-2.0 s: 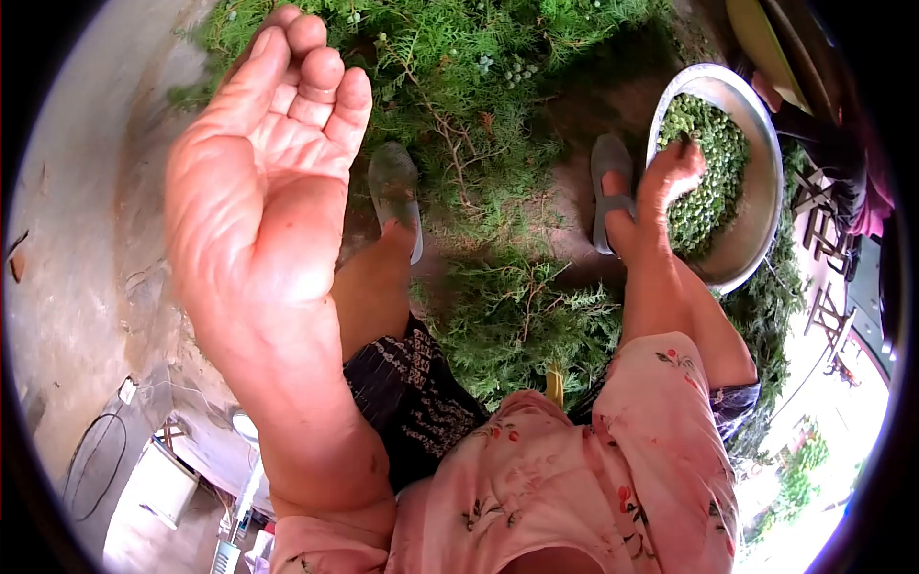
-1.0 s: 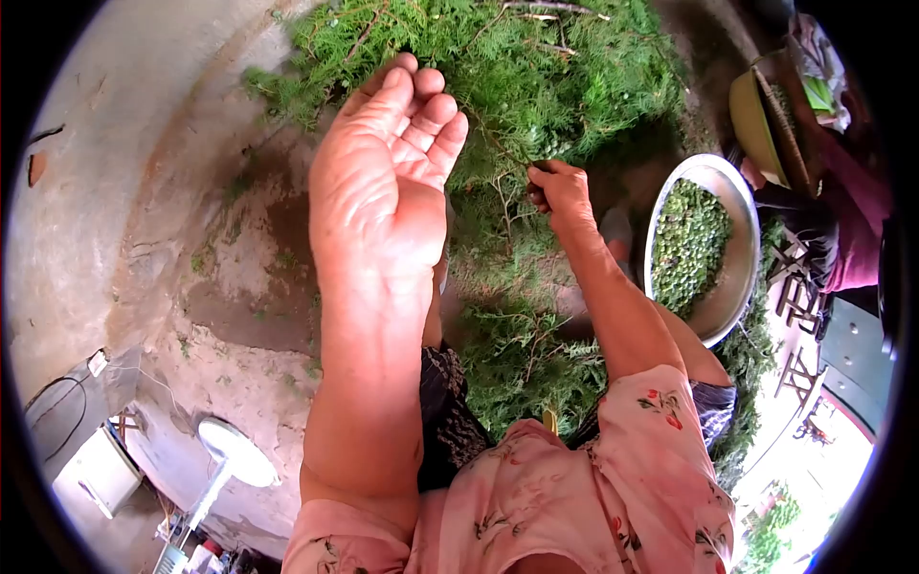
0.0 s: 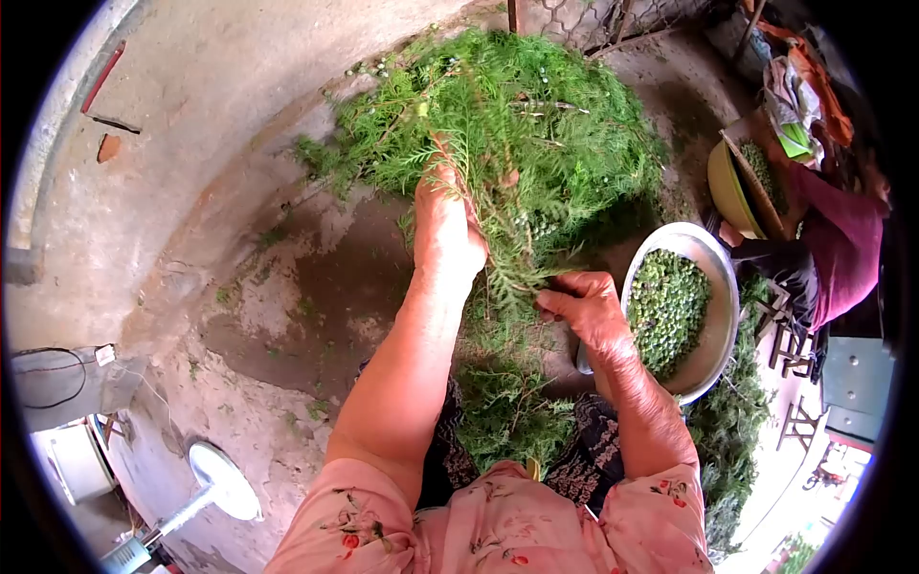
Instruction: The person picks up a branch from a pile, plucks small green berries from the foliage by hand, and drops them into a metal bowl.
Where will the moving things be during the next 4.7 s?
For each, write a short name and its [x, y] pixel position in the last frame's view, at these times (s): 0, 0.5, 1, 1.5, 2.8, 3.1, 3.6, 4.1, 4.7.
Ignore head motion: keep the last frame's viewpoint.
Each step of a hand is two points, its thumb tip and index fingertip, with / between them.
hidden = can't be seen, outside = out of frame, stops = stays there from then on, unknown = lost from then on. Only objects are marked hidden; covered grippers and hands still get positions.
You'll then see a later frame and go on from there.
thin cypress branch: [491, 194] [540, 201] [595, 223] [594, 214] [600, 179] [560, 195] [551, 201] [532, 196] [515, 195]
small bunch of green berries: [425, 109] [540, 131] [612, 161] [604, 173] [698, 251] [631, 274] [623, 272] hidden hidden
left hand: [443, 158]/[458, 151] [532, 187]/[527, 172] [585, 203]/[578, 195] [595, 223]/[583, 210] [601, 219]/[594, 234] [567, 191]/[573, 199] [565, 194]/[568, 202] [552, 193]/[553, 196] [527, 182]/[534, 194]
right hand: [545, 292]/[540, 280] [593, 240]/[594, 226] [606, 231]/[599, 227] [625, 229]/[654, 213] [662, 230]/[662, 214] [611, 247]/[613, 222] [621, 211]/[577, 219] [555, 231]/[532, 234] [549, 261]/[533, 291]

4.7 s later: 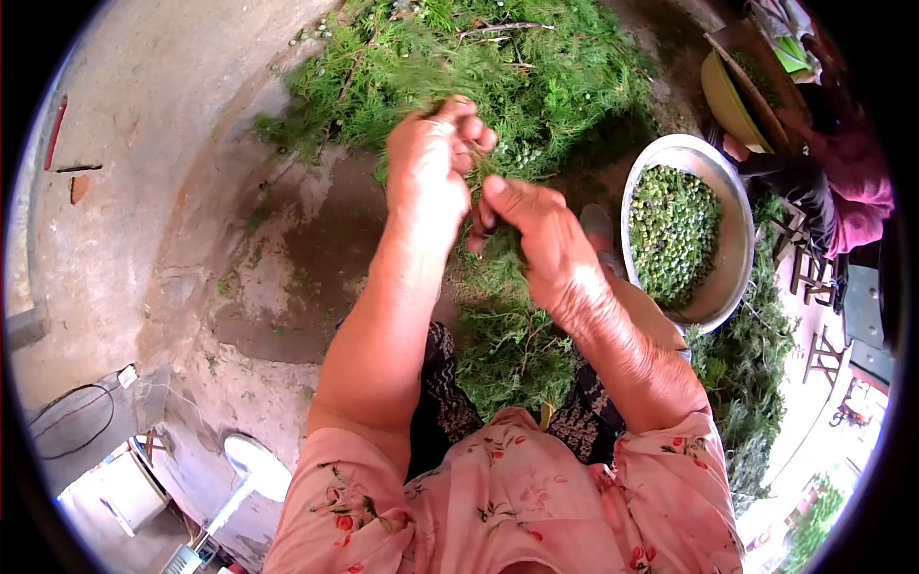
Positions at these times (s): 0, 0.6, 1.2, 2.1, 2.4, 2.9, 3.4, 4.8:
thin cypress branch: [448, 115] [416, 90] [430, 97] [539, 140] [537, 161] [541, 175] [528, 173] [461, 363]
left hand: [460, 97]/[470, 109] [393, 75]/[409, 86] [372, 67]/[391, 77] [501, 86]/[522, 106] [498, 109]/[490, 81] [559, 124]/[562, 130] [545, 119]/[540, 112] [447, 321]/[445, 311]
right hand: [494, 180]/[484, 218] [503, 282]/[513, 317] [748, 191]/[752, 182] [580, 152]/[571, 142] [593, 157]/[567, 150] [555, 172]/[545, 171] [548, 167]/[554, 149] [526, 466]/[513, 463]

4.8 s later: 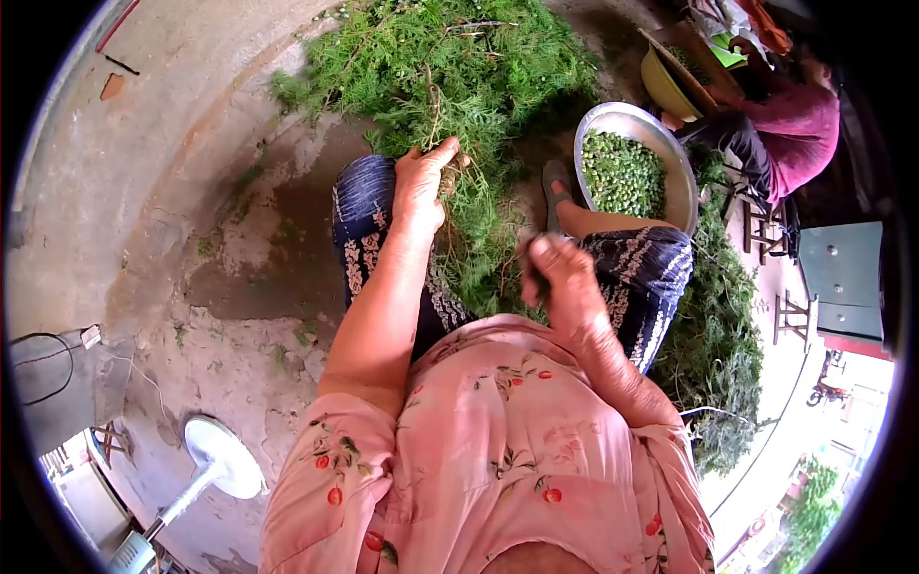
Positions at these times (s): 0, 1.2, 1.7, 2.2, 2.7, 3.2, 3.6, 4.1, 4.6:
thin cypress branch: [462, 187] [481, 200] [486, 214] [477, 210] [481, 211] [489, 200] [503, 203] [505, 208] [506, 197]
handful of green berries and leaf tips: [537, 270] [575, 282] [557, 292] [539, 302] [522, 312] [669, 205] hidden hidden hidden
left hand: [454, 139]/[451, 140] [461, 143]/[468, 150] [465, 148]/[477, 155] [461, 138]/[469, 154] [446, 140]/[451, 142] [458, 144]/[465, 153] [474, 147]/[474, 150] [487, 150]/[485, 152] [501, 154]/[495, 160]
right hand: [534, 245]/[521, 257] [578, 248]/[566, 264] [521, 234]/[508, 236] [483, 230]/[480, 242] [515, 275]/[505, 292] [693, 188]/[674, 189] [710, 205]/[713, 197] [666, 183]/[665, 177] [539, 227]/[528, 206]

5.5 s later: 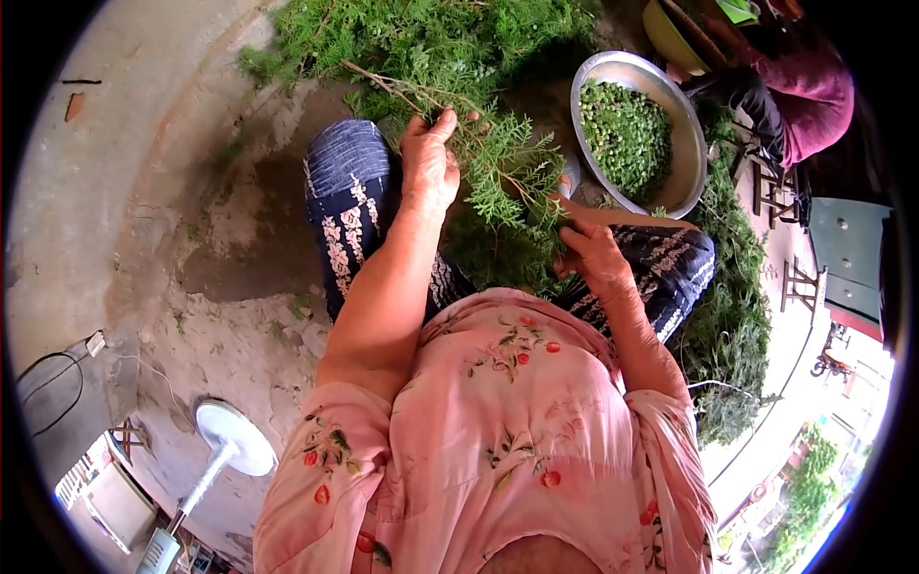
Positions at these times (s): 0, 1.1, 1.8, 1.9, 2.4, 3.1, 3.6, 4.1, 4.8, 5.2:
thin cypress branch: [495, 155] [527, 231] [762, 260] [756, 248] hidden hidden hidden hidden hidden hidden
forked cypress branch with berry clusters: hidden hidden [438, 84] [438, 84] [438, 84] [438, 84] [426, 75] [446, 46] [475, 101] [456, 99]
handful of green berries: hidden hidden hidden hidden hidden hidden hidden hidden [520, 19] [524, 61]
left hand: [450, 107]/[450, 103] [508, 174]/[520, 170] [525, 176]/[534, 141] [521, 163]/[526, 133] [381, 4]/[384, 5] [343, 3]/[349, 4] [338, 1]/[343, 1] [358, 8]/[364, 7] [466, 67]/[465, 72] [487, 87]/[461, 85]
right hand: [563, 233]/[555, 227] [539, 220]/[558, 209] [758, 267]/[764, 274] [749, 256]/[752, 256] [581, 162]/[578, 158] [455, 154]/[460, 156] [437, 115]/[436, 123] [442, 100]/[443, 112] [448, 230]/[456, 220] [633, 116]/[648, 89]

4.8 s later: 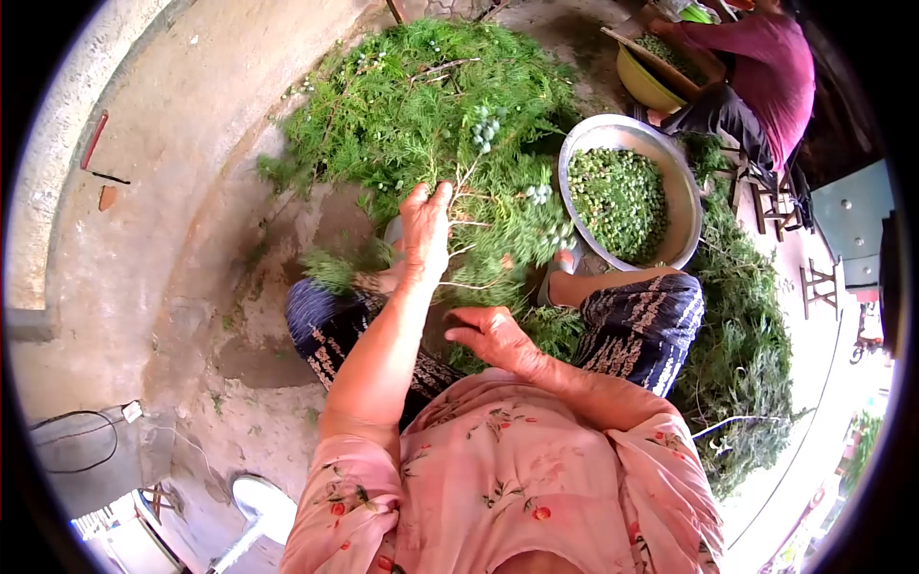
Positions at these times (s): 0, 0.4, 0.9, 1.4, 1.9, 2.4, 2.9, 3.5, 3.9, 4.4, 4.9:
forked cypress branch with berry clusters: [459, 215] [439, 222] [453, 256] [464, 282] [469, 255] [496, 241] [422, 222] [461, 216] [467, 219] [523, 202] [484, 241]
handful of green berries: [485, 129] [494, 172] [503, 230] [511, 290] [528, 327] [547, 370] [666, 217] hidden hidden hidden hidden
cluster of pale green berries: hidden hidden hidden hidden hidden hidden hidden hidden hidden [492, 298] [441, 342]
left hand: [447, 186]/[447, 190] [463, 208]/[442, 208] [482, 236]/[486, 226] [477, 258]/[480, 262] [476, 244]/[491, 243] [499, 208]/[513, 219] [435, 210]/[454, 225] [499, 234]/[505, 245] [523, 249]/[516, 257] [446, 227]/[443, 222] [487, 264]/[473, 256]
right hand: [448, 333]/[455, 323] [585, 213]/[593, 185] [528, 263]/[535, 264] [508, 260]/[496, 269] [496, 289]/[483, 287] [544, 328]/[536, 355] [681, 201]/[672, 202] [503, 284]/[530, 225] [509, 268]/[510, 243] [551, 244]/[538, 225] [533, 255]/[529, 230]

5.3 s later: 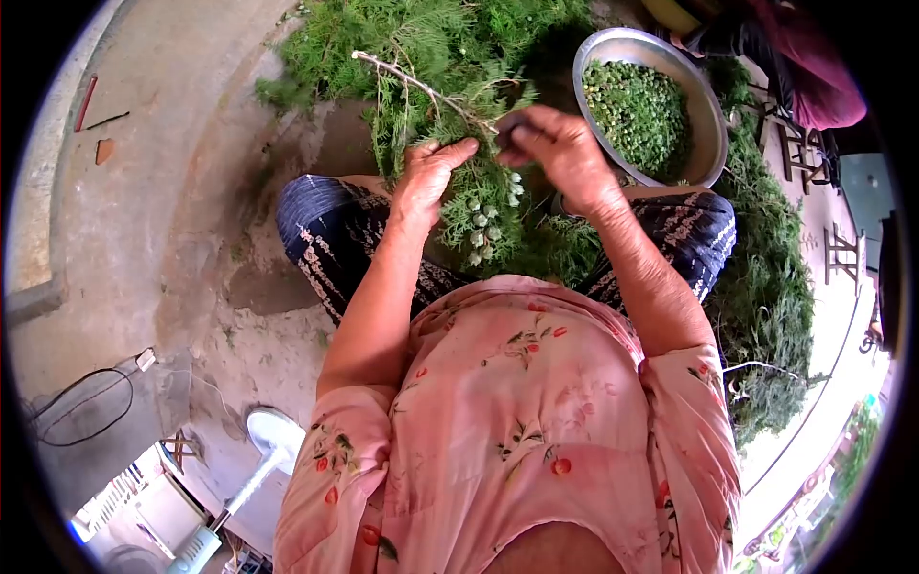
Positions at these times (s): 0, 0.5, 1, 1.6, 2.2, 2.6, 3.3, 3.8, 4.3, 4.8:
forked cypress branch with berry clusters: [462, 129] [453, 124] [440, 134] [435, 132] [438, 128] [450, 130] [500, 108] [454, 108] [468, 116] [486, 124]
cluster of pale green berries: [482, 230] [487, 217] hidden hidden hidden hidden [594, 281] hidden hidden hidden
left hand: [478, 145]/[469, 142] [463, 127]/[441, 138] [454, 140]/[466, 132] [433, 122]/[457, 134] [431, 118]/[448, 126] [454, 108]/[467, 125] [482, 85]/[500, 109] [437, 102]/[454, 119] [458, 110]/[472, 145] [473, 125]/[489, 147]
right hand: [516, 137]/[504, 127] [501, 165]/[501, 165] [506, 181]/[498, 169] [468, 205]/[455, 214] [469, 201]/[463, 204] [497, 236]/[493, 215] [590, 246]/[584, 278] [714, 132]/[700, 132] [710, 121]/[713, 123] [548, 158]/[542, 146]

